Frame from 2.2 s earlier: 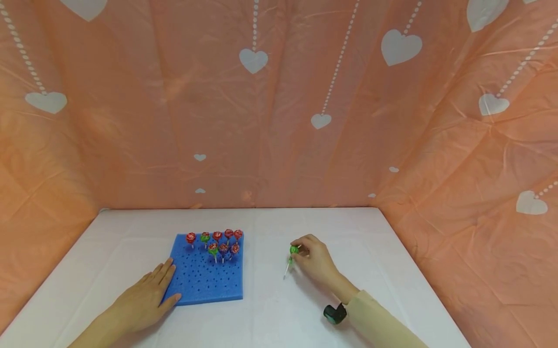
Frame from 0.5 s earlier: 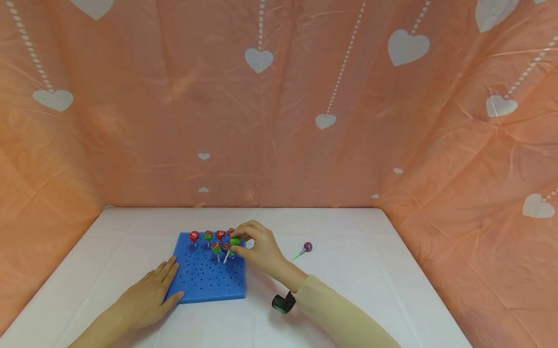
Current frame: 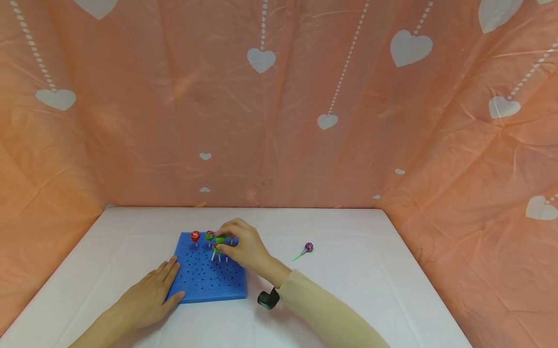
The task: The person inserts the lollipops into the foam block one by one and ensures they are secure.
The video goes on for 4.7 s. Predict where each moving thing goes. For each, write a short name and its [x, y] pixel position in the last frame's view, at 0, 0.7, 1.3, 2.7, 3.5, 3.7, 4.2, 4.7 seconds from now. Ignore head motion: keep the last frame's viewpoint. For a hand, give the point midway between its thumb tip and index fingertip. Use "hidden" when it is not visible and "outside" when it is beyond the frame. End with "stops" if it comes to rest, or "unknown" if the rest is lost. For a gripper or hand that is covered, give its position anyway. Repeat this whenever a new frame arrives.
green lollipop with white stick: [219, 242] [207, 243] [207, 246] stops
right hand: [212, 243] [200, 245] [200, 248] [214, 248] [268, 237] [282, 238] [305, 241] [308, 244]

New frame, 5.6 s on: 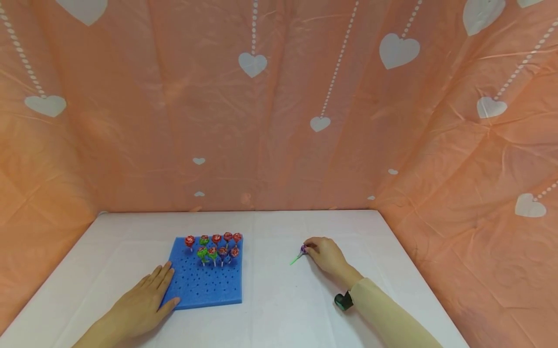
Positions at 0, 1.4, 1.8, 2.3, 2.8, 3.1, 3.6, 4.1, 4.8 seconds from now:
purple lollipop with green stick: [303, 250] [281, 244] [266, 245] [244, 246] [224, 245] [212, 247] [197, 246] [191, 249] [191, 253]
right hand: [301, 248] [280, 242] [264, 244] [243, 245] [221, 244] [209, 245] [191, 247] [184, 250] [184, 256]

